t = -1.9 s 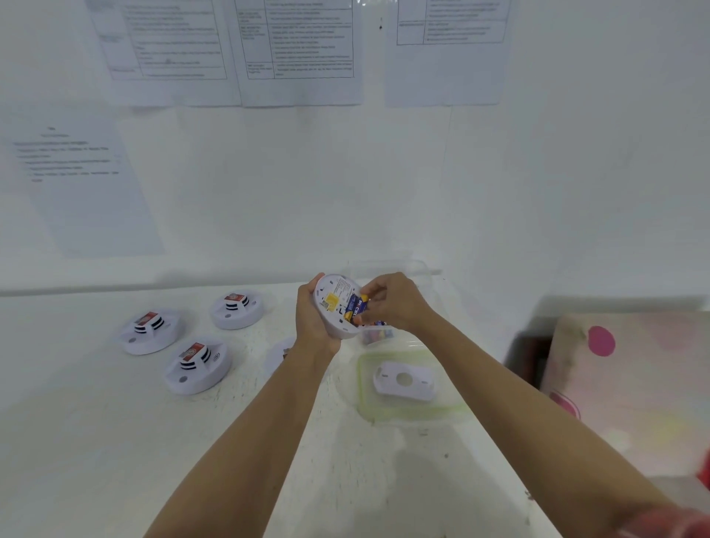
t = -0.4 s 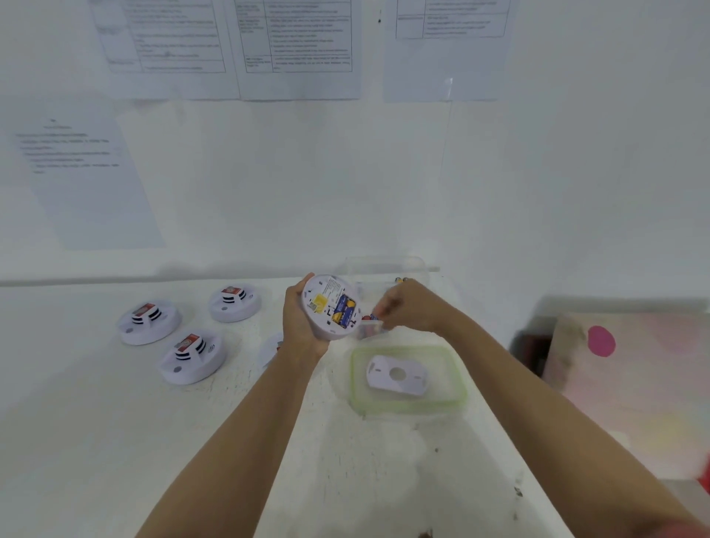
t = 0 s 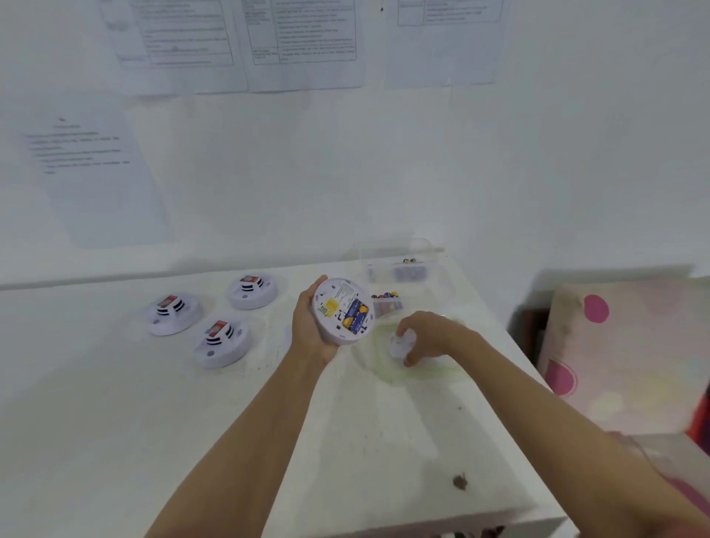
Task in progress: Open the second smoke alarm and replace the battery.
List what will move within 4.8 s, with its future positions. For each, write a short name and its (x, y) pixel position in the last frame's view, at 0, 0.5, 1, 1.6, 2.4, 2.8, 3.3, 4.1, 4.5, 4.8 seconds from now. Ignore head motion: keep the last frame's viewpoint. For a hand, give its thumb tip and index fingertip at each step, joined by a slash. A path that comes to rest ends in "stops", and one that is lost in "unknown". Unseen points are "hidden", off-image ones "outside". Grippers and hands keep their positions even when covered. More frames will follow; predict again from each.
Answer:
white round smoke alarm: (343, 311) (337, 303) (336, 294) (343, 290) (348, 288) (347, 286) (345, 289) (350, 267) (316, 270) (294, 267)
white oval mounting plate: (404, 346) (372, 299) (340, 291) (349, 289) (352, 285) (352, 285) (351, 287) hidden hidden hidden
left hand: (323, 283)/(344, 286) (318, 274)/(341, 275) (322, 265)/(345, 268) (326, 262)/(351, 264) (327, 258)/(356, 261) (325, 260)/(352, 262) (325, 266)/(340, 264) (321, 241)/(325, 238) (295, 266)/(308, 262) (279, 260)/(286, 252)
right hand: (403, 361)/(396, 331) (359, 306)/(358, 284) (324, 307)/(329, 277) (334, 307)/(336, 274) (350, 309)/(351, 265) (349, 306)/(350, 264) (346, 306)/(361, 287) (359, 254)/(348, 244) (335, 249)/(324, 252) (304, 277)/(306, 243)

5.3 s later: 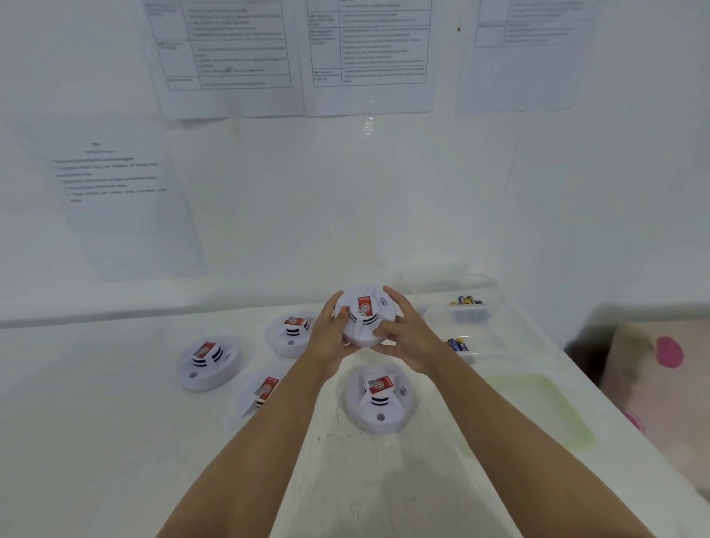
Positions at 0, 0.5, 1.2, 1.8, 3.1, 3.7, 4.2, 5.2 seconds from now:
left hand: (350, 305)/(349, 293) (348, 306)/(350, 293) (345, 305)/(344, 292) (346, 309)/(343, 301) (350, 319)/(351, 311) (349, 318)/(349, 309) (350, 317)/(348, 309) (349, 324)/(351, 323)
right hand: (374, 332)/(376, 291) (369, 333)/(375, 297) (369, 331)/(375, 297) (388, 322)/(381, 302) (394, 326)/(389, 310) (393, 326)/(388, 310) (393, 326)/(388, 309) (398, 323)/(395, 310)

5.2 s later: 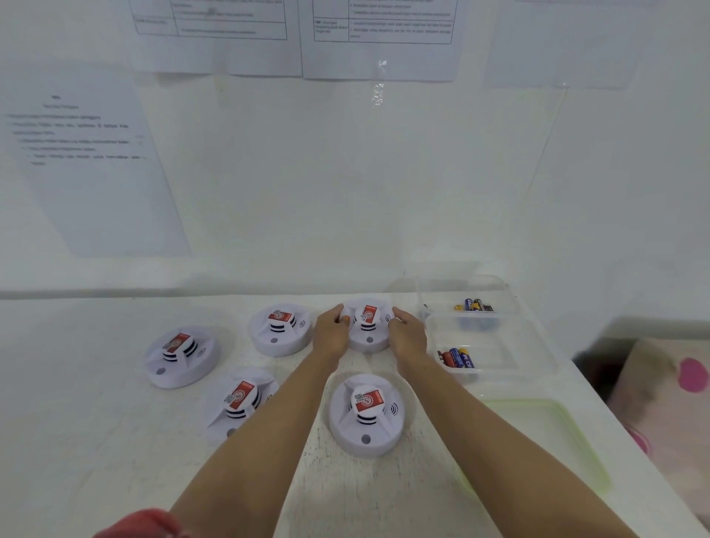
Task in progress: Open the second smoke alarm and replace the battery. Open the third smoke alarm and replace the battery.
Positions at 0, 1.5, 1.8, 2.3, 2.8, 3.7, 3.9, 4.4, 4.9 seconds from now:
white round smoke alarm: (281, 329) (283, 329) (289, 329) (318, 283) (426, 281) (446, 316) (442, 324) (434, 345) (430, 358)
white oval mounting plate: hidden hidden hidden hidden (437, 282) (460, 315) (468, 328) (494, 424) (494, 435)
black AA battery: hidden hidden hidden hidden hidden hidden hidden (461, 369) (456, 383)
left hand: (341, 322)/(343, 323) (301, 337)/(286, 306) (305, 338)/(296, 318) (330, 271)/(326, 265) (410, 250)/(447, 261) (432, 283)/(466, 294) (428, 290)/(467, 298) (406, 315)/(446, 317) (399, 328)/(445, 327)
right hand: (395, 326)/(394, 310) (302, 326)/(292, 323) (303, 319)/(294, 326) (342, 269)/(333, 254) (425, 285)/(435, 246) (446, 333)/(453, 281) (460, 348)/(456, 295) (502, 452)/(471, 399) (475, 366)/(472, 345)

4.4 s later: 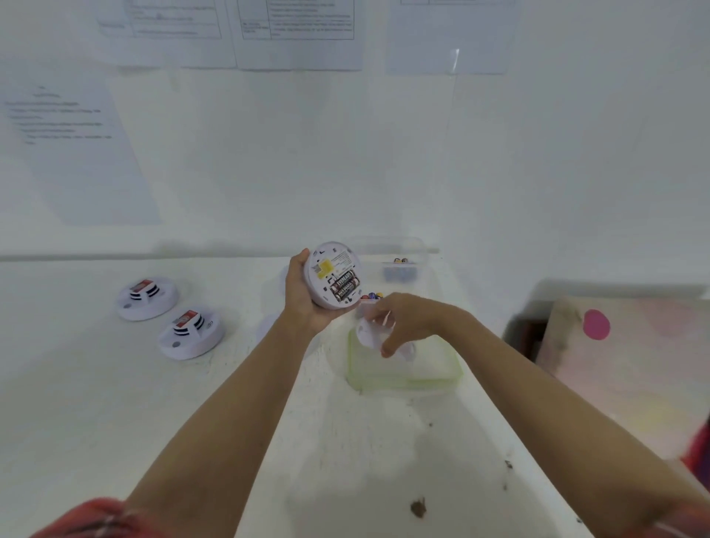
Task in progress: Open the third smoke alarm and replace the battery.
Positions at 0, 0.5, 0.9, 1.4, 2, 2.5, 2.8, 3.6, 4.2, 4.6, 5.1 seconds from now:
white round smoke alarm: (333, 275) (324, 281) (358, 241) (368, 229) (366, 234) (363, 231) (366, 236) (351, 242) (363, 241) (366, 240) (356, 240)
black AA battery: (347, 289) (337, 295) (378, 245) (384, 230) (379, 238) (376, 237) (378, 237) (388, 297) stops
black AA battery: (343, 282) (333, 286) (372, 241) (377, 229) (374, 236) (371, 238) (369, 241) (364, 248) (375, 243) (379, 242) (403, 285)
left hand: (311, 252)/(344, 254) (301, 260)/(335, 258) (341, 226)/(368, 226) (353, 209)/(378, 212) (352, 214)/(376, 218) (351, 212)/(372, 219) (355, 215)/(374, 223) (336, 221)/(359, 225) (352, 222)/(371, 224) (354, 219)/(374, 222) (341, 220)/(357, 222)
right hand: (380, 353)/(368, 321) (357, 286)/(362, 275) (357, 246)/(371, 231) (366, 240)/(376, 234) (372, 244)/(372, 230) (378, 242)/(373, 230) (374, 243)/(372, 236) (369, 244)/(371, 236) (368, 253)/(372, 248) (369, 247)/(385, 236) (395, 285)/(405, 273)

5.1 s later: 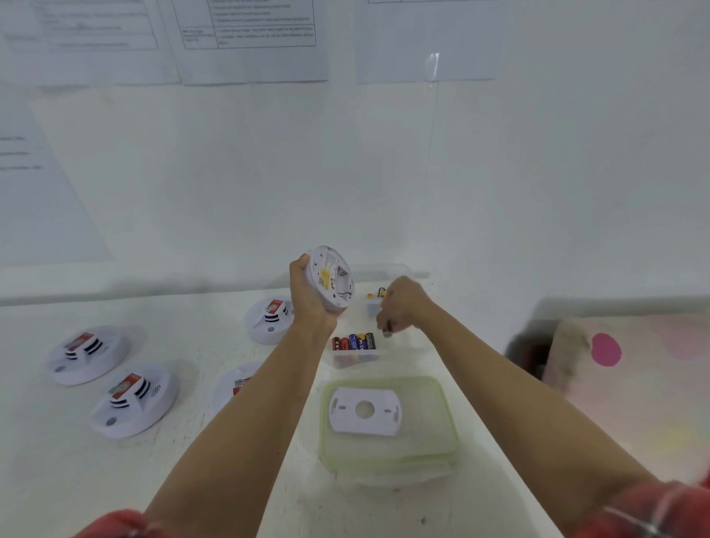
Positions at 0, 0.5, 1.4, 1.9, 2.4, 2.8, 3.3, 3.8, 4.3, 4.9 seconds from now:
white round smoke alarm: (330, 277) (329, 281) (328, 270) (327, 273) (333, 287) (310, 301) (305, 300) (310, 295) (317, 295) (331, 275)
black AA battery: (387, 327) (380, 343) stops
blue and yellow AA battery: hidden hidden hidden (370, 270) (358, 300) (327, 307) (326, 297) (326, 301) (327, 296) (339, 277)
left hand: (311, 256)/(331, 255) (306, 259)/(314, 248) (305, 250)/(316, 240) (301, 253)/(312, 240) (314, 261)/(336, 261) (293, 271)/(315, 278) (290, 268)/(309, 281) (298, 268)/(315, 279) (297, 268)/(315, 268) (309, 254)/(320, 245)
right hand: (378, 326)/(388, 313) (391, 292)/(389, 299) (369, 295)/(369, 293) (366, 256)/(361, 258) (348, 287)/(346, 290) (322, 291)/(324, 290) (322, 297)/(324, 290) (329, 309)/(327, 295) (343, 304)/(331, 302) (378, 297)/(385, 290)

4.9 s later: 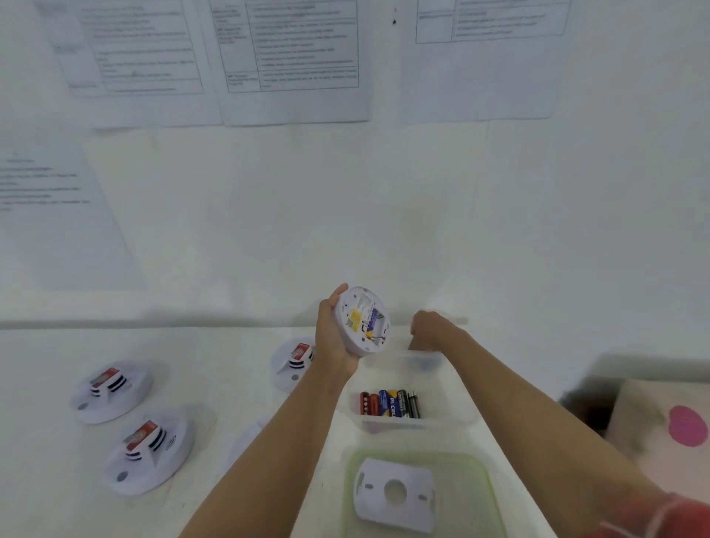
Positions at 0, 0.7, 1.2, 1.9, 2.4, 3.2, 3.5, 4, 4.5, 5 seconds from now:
white round smoke alarm: (362, 321) (359, 319) (347, 347) (348, 394) (334, 389) (338, 380) (342, 373) (343, 367) (325, 376) (300, 448)
white oval mounting plate: (395, 494) (395, 494) (395, 494) (395, 494) (395, 494) (395, 494) (395, 494) (395, 494) (395, 494) (377, 493)
blue and yellow AA battery: (371, 323) (367, 320) (359, 349) (362, 396) (348, 392) (351, 384) (356, 377) (356, 374) (337, 381) (314, 455)
blue and yellow AA battery: hidden hidden (390, 343) (373, 407) (361, 392) (365, 387) (366, 384) (363, 383) (346, 388) (325, 461)
left hand: (339, 297)/(352, 286) (336, 294)/(351, 287) (328, 313)/(352, 319) (326, 356)/(352, 355) (315, 348)/(342, 359) (319, 343)/(345, 350) (318, 342)/(335, 332) (317, 339)/(334, 332) (300, 344)/(325, 339) (280, 403)/(304, 408)
right hand: (412, 346)/(420, 341) (389, 332)/(398, 319) (380, 367)/(386, 335) (375, 437)/(370, 424) (376, 404)/(362, 397) (365, 374)/(371, 366) (366, 376)/(370, 366) (363, 374)/(370, 363) (368, 410)/(360, 382) (379, 522)/(379, 462)

